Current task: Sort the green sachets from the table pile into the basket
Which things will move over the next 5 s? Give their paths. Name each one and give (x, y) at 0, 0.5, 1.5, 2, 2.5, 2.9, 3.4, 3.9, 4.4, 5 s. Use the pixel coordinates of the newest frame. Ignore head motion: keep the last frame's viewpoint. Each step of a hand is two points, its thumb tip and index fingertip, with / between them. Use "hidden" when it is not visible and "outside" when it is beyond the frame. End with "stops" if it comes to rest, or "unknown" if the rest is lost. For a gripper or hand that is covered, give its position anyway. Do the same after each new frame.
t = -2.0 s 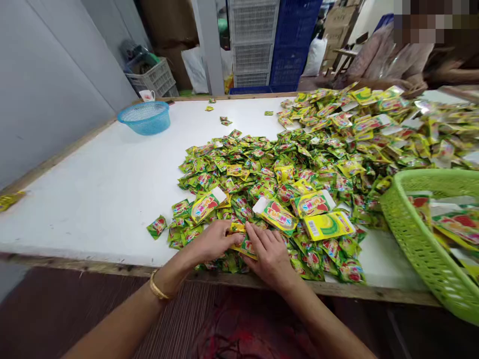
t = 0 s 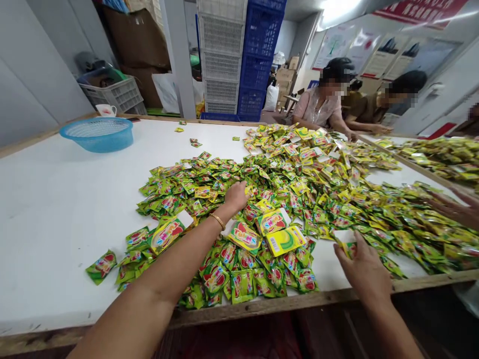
yellow-green candy box: (347, 243) (342, 273) stops
yellow-green candy box: (243, 235) (233, 231) (237, 255) (232, 258) (227, 268) (228, 266) (233, 266) stops
small yellow sachet: (248, 190) (232, 199) (227, 228) (222, 232) (220, 251) (220, 252) (226, 252) (228, 251) (228, 253) hidden
left hand: (248, 195)/(248, 186) (237, 203)/(229, 207) (229, 231)/(229, 220) (223, 230)/(228, 228) (224, 254)/(228, 260) (221, 254)/(223, 251) (226, 261)/(227, 262) (226, 260)/(227, 266) (228, 262)/(219, 269) (251, 261)/(250, 267)
right hand: (337, 242)/(355, 231) (234, 243)/(237, 224) (235, 260)/(238, 234) (229, 262)/(233, 235) (225, 271)/(230, 244) (225, 269)/(232, 241) (230, 267)/(236, 240) (229, 268)/(234, 243) (229, 275)/(233, 246) (229, 275)/(234, 244)

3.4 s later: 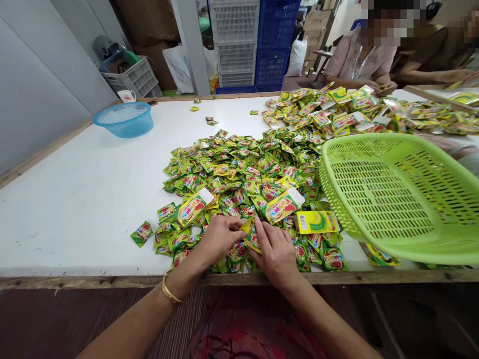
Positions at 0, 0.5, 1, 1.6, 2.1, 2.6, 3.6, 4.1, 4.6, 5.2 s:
yellow-green candy box: (379, 255) (379, 255) (379, 255) (379, 255) (381, 258) (382, 261) (392, 223) stops
yellow-green candy box: (253, 240) (252, 241) (253, 245) (252, 241) (361, 175) (405, 197) stops
yellow-green candy box: (318, 221) (318, 221) (318, 221) (318, 221) (318, 221) (318, 221) (320, 226) (297, 223) (300, 227) (294, 222)
left hand: (246, 236)/(247, 236) (246, 235)/(248, 240) (248, 237)/(239, 242) (272, 237)/(271, 242) (296, 224)/(285, 218) (319, 252)/(328, 247) (310, 248)/(316, 223) (274, 194)/(285, 173) (278, 183)/(278, 187) (284, 180)/(280, 183)
right hand: (250, 242)/(256, 217) (249, 243)/(253, 220) (249, 249)/(252, 222) (250, 248)/(254, 221) (362, 186)/(398, 158) (372, 259)/(395, 264) (316, 232)/(305, 219) (293, 232)/(310, 208) (297, 232)/(309, 213) (290, 228)/(304, 206)

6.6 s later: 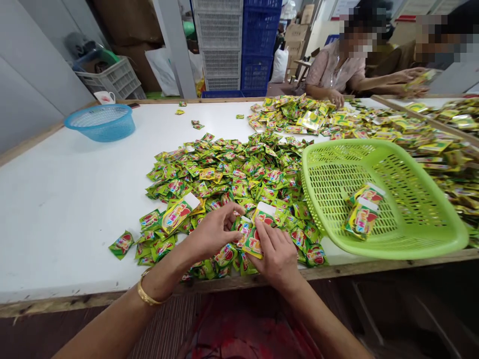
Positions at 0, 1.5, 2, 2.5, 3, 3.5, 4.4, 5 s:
yellow-green candy box: hidden (257, 218) (268, 225) (275, 225) (260, 231) (253, 236) (253, 242) (347, 193)
yellow-green candy box: (259, 232) (358, 185) stops
yellow-green candy box: (179, 213) (179, 213) (179, 213) (179, 213) (179, 213) (179, 213) (179, 213) (186, 207)
small yellow sachet: hidden hidden (269, 196) (264, 192) (259, 207) (248, 220) hidden hidden
left hand: (245, 234)/(247, 218) (253, 191)/(253, 192) (265, 192)/(264, 192) (263, 187)/(255, 190) (254, 203)/(256, 201) (249, 221)/(252, 231) (251, 229)/(259, 233) (196, 211)/(194, 190)
right hand: (250, 245)/(256, 218) (250, 229)/(259, 208) (268, 234)/(271, 212) (273, 233)/(280, 209) (256, 236)/(268, 205) (253, 243)/(255, 211) (247, 242)/(257, 214) (321, 197)/(350, 170)

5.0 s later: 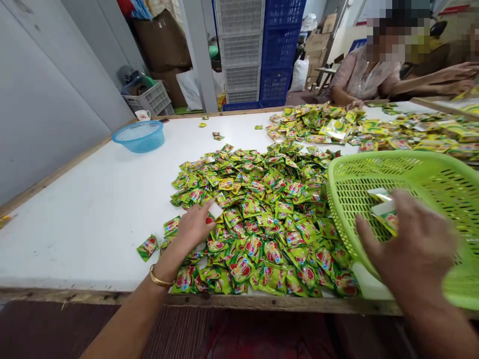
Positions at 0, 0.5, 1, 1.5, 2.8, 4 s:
yellow-green candy box: (386, 214) (376, 244) stops
yellow-green candy box: (206, 216) (292, 260) (284, 250) (274, 254) (271, 261) (271, 263)
small yellow sachet: hidden (218, 214) (234, 212) (258, 224) (266, 241) hidden
left hand: (214, 221)/(213, 199) (211, 216)/(212, 209) (233, 216)/(233, 207) (262, 230)/(256, 220) (266, 246)/(270, 252) (272, 247)/(270, 260)
right hand: (352, 217)/(389, 188) (288, 241)/(293, 221) (276, 252)/(285, 227) (276, 261)/(276, 240) (269, 262)/(276, 234) (267, 264)/(276, 237)

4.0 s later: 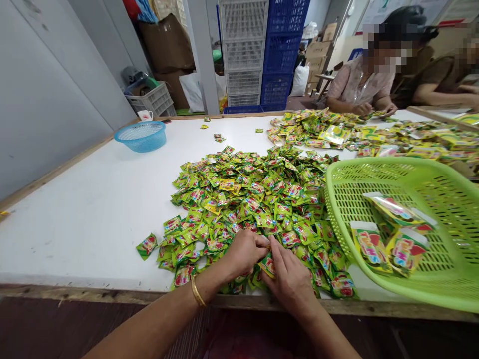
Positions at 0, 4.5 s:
yellow-green candy box: (268, 263) (378, 150)
right hand: (264, 265)/(273, 238) (309, 161)/(302, 155)

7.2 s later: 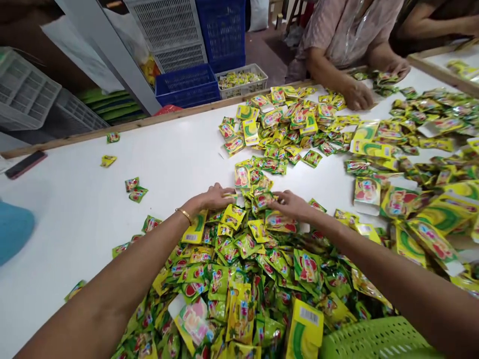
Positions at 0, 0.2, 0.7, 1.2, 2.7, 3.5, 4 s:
bunch of sachets and boxes: (232, 304) (232, 304) (198, 345) (234, 306) stops
small bunch of sachets: (247, 207) (240, 238) hidden hidden hidden hidden hidden
yellow candy box with barcode: (304, 331) (304, 331) (304, 331) (304, 346) outside outside outside
left hand: (234, 200)/(232, 190) (229, 227)/(236, 221) outside (232, 204)/(227, 185) (129, 339)/(144, 296) outside unknown
right hand: (266, 199)/(271, 194) (249, 221)/(245, 225) outside (304, 339)/(286, 292) outside outside unknown

